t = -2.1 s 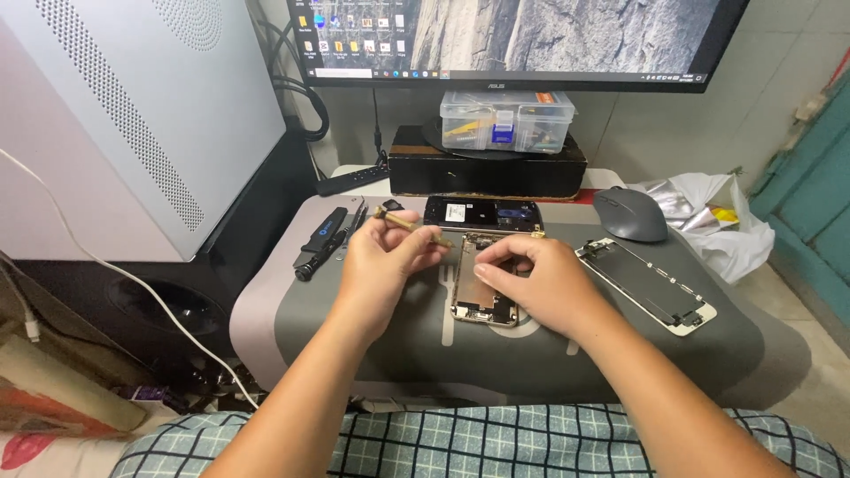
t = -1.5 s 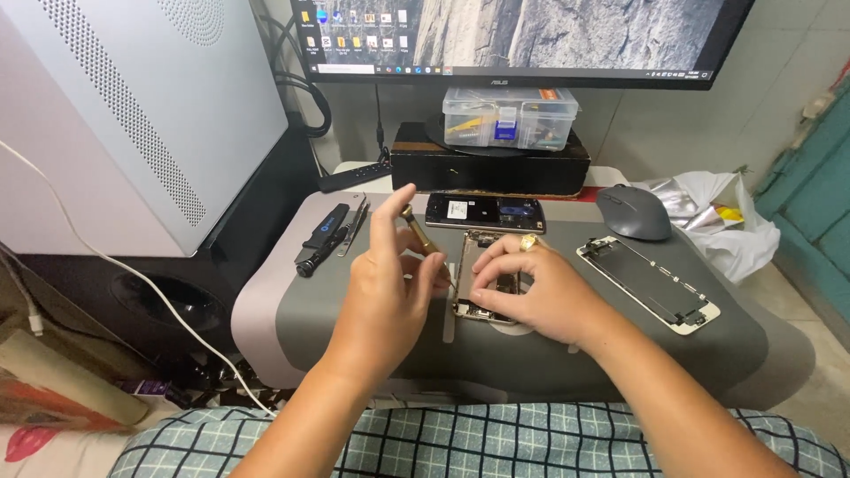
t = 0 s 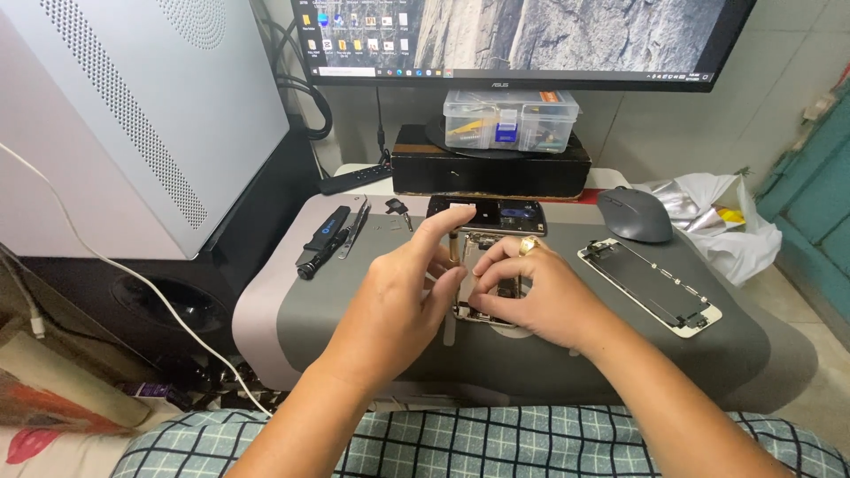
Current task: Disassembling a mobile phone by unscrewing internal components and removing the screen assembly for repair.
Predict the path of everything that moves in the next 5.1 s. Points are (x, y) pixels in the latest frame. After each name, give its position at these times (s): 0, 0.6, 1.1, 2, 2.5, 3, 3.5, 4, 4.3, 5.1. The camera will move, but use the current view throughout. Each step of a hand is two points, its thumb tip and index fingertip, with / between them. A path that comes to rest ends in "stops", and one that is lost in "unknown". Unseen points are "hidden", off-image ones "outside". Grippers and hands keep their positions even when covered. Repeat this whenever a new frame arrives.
gold precision screwdriver: (454, 252) (459, 245) (459, 245) (350, 189) (348, 188) (348, 183) (350, 195) (330, 203) (374, 215) (435, 237)
left hand: (455, 274)/(466, 205) (467, 261)/(473, 210) (460, 266)/(470, 208) (357, 195)/(338, 149) (354, 194)/(335, 149) (353, 189)/(333, 144) (364, 203)/(353, 195) (336, 197)/(321, 193) (379, 213)/(363, 203) (436, 229)/(424, 225)
right hand: (473, 304)/(477, 303) (473, 306)/(479, 303) (473, 306)/(480, 303) (479, 297)/(477, 299) (480, 295)/(477, 300) (482, 292)/(479, 295) (482, 289)/(477, 289) (484, 290)/(478, 287) (487, 285)/(480, 284) (487, 287)/(488, 273)

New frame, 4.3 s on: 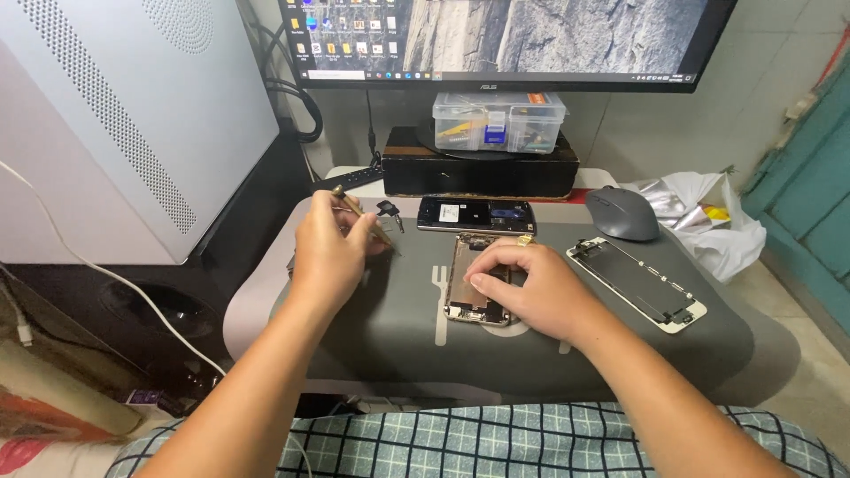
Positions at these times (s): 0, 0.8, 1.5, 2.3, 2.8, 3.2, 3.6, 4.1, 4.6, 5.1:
gold precision screwdriver: (363, 216) (424, 237) (424, 236) (424, 238) (425, 239) (425, 240) (425, 240) (446, 250) (458, 251) (463, 251)
left hand: (368, 215)/(352, 205) (425, 229)/(414, 226) (424, 233)/(413, 228) (427, 234)/(415, 229) (429, 235)/(417, 229) (430, 237)/(418, 229) (428, 234)/(416, 227) (452, 253)/(426, 194) (463, 261)/(455, 198) (470, 266)/(467, 205)
right hand: (477, 284)/(470, 283) (477, 286)/(477, 272) (478, 288)/(479, 278) (476, 289)/(478, 280) (477, 290)/(479, 282) (478, 290)/(480, 281) (480, 290)/(475, 280) (512, 280)/(470, 277) (506, 281)/(468, 277) (504, 281)/(466, 278)

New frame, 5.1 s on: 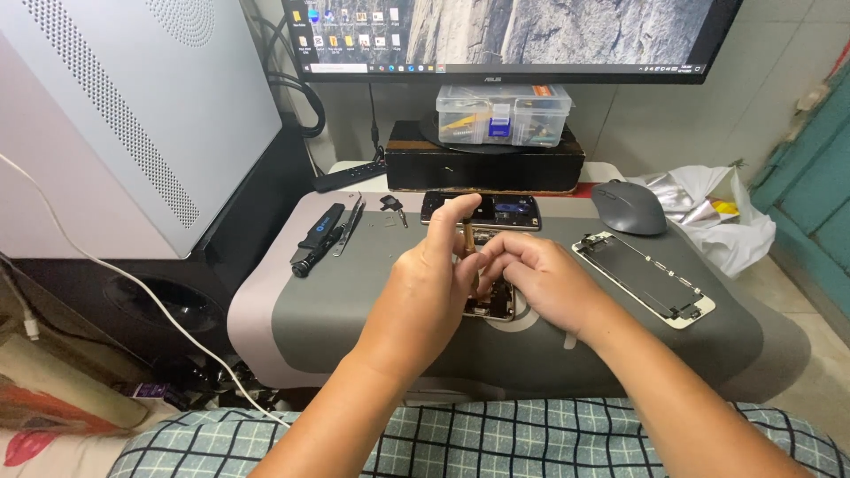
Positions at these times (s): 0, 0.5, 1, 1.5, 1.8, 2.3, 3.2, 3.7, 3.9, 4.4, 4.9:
gold precision screwdriver: (469, 244) (471, 246) (478, 248) (477, 250) (478, 250) (480, 254) (369, 186) (380, 209) (387, 209) (391, 201) (396, 191)
small metal SIM tray: (390, 222) (390, 222) (390, 222) (390, 222) (390, 222) (390, 222) hidden hidden hidden hidden (417, 213)
left hand: (475, 260)/(473, 197) (478, 258)/(477, 203) (483, 244)/(493, 203) (476, 230)/(493, 203) (475, 229)/(492, 202) (490, 236)/(491, 207) (365, 193)/(366, 165) (371, 223)/(372, 217) (378, 221)/(371, 212) (390, 226)/(381, 214) (408, 216)/(411, 206)
right hand: (509, 275)/(471, 272) (510, 275)/(473, 275) (505, 275)/(472, 273) (507, 278)/(474, 274) (508, 275)/(476, 275) (504, 273)/(479, 272) (478, 256)/(490, 244) (476, 286)/(494, 250) (509, 295)/(506, 250) (519, 300)/(501, 247) (518, 300)/(491, 234)

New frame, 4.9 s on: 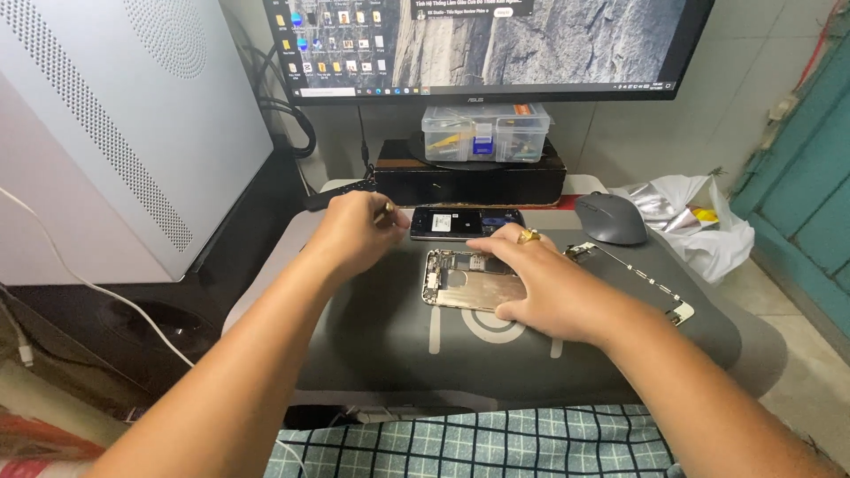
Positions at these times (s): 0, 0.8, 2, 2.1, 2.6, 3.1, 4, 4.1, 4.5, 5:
gold precision screwdriver: (384, 211) (448, 221) (454, 225) (458, 222) (461, 243) (366, 208) hidden hidden hidden (469, 266)
open phone chassis: (475, 280) (479, 283) (478, 283) (479, 283) (480, 285) (483, 288) (479, 297) stops
small black phone speaker module: (380, 220) (380, 220) (380, 220) (380, 220) (380, 220) (380, 220) (377, 200) (377, 198) (376, 191) (505, 260)
small metal SIM tray: (405, 231) (484, 241) (484, 249) (484, 249) hidden hidden hidden hidden hidden hidden
left hand: (396, 235)/(398, 225) (471, 239)/(474, 233) (474, 251)/(474, 242) (474, 249)/(475, 241) (472, 261)/(471, 257) (370, 221)/(375, 218) (383, 217)/(367, 214) (384, 215)/(369, 215) (360, 192)/(356, 191) (482, 280)/(491, 266)
right hand: (504, 313)/(477, 249) (510, 315)/(487, 255) (510, 318)/(501, 256) (508, 318)/(501, 257) (509, 316)/(501, 257) (497, 320)/(508, 269) (479, 340)/(494, 285) (491, 362)/(498, 290) (491, 355)/(493, 286) (513, 225)/(490, 259)

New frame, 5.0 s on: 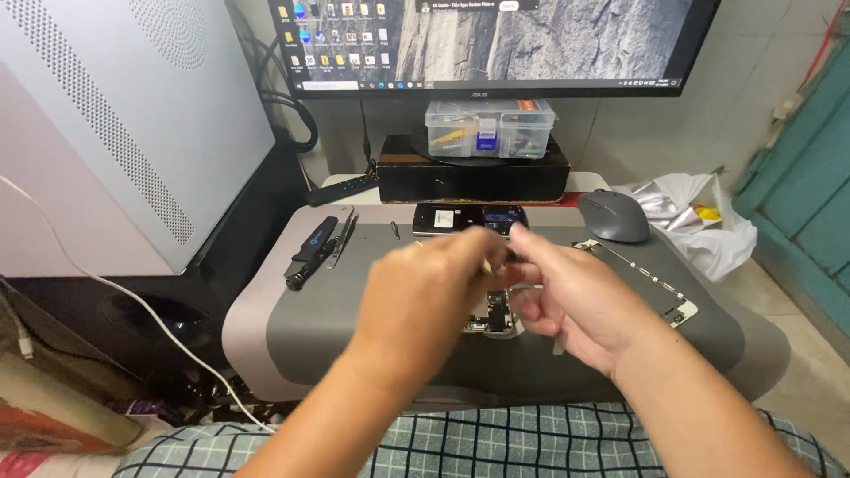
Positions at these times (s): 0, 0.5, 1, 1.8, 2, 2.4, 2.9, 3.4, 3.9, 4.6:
gold precision screwdriver: (471, 262) (455, 279) (413, 269) (459, 304) (459, 302) (461, 303) (461, 299) (457, 300) (438, 267) (309, 206)
small black phone speaker module: (509, 255) (511, 299) (461, 279) (496, 317) (496, 318) stops
left hand: (485, 276)/(494, 262) (487, 296)/(489, 288) (441, 283)/(438, 278) (477, 323)/(476, 316) (478, 324)/(476, 316) (476, 320)/(476, 318) (478, 325)/(475, 321) (475, 320)/(472, 317) (445, 282)/(453, 287) (325, 213)/(322, 206)
right hand: (516, 221)/(492, 255) (507, 269)/(496, 246) (531, 287)/(519, 262) (514, 300)/(508, 301) (519, 302)/(515, 301) (512, 310)/(504, 309) (501, 337)/(512, 330) (504, 344)/(505, 332) (499, 341)/(505, 330) (493, 340)/(506, 333)

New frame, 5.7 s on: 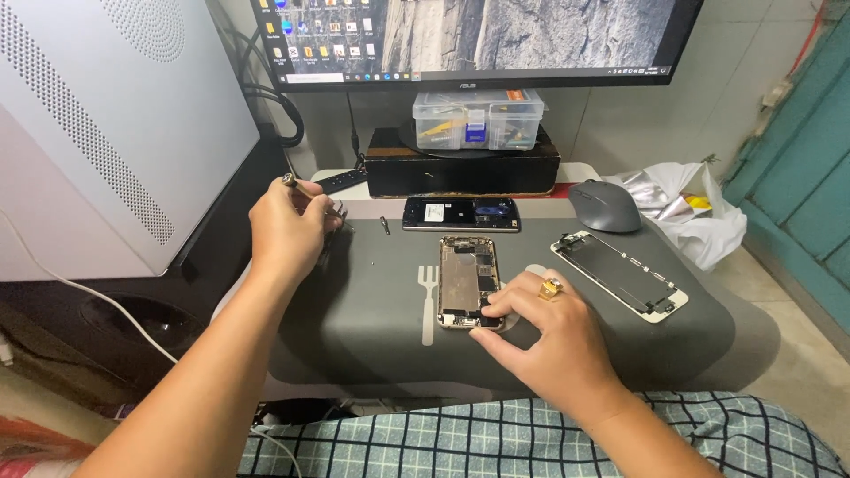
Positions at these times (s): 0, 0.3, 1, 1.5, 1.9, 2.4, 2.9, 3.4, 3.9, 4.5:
gold precision screwdriver: (308, 195) (315, 198) (314, 221) (331, 231) (347, 236) (400, 265) (405, 266) (405, 266) (406, 265) (415, 264)
left hand: (320, 202)/(316, 195) (324, 195)/(321, 193) (323, 205)/(308, 219) (343, 223)/(332, 230) (351, 227)/(350, 228) (409, 260)/(373, 226) (419, 263)/(383, 228) (417, 265)/(382, 226) (420, 264)/(384, 222) (429, 267)/(396, 214)

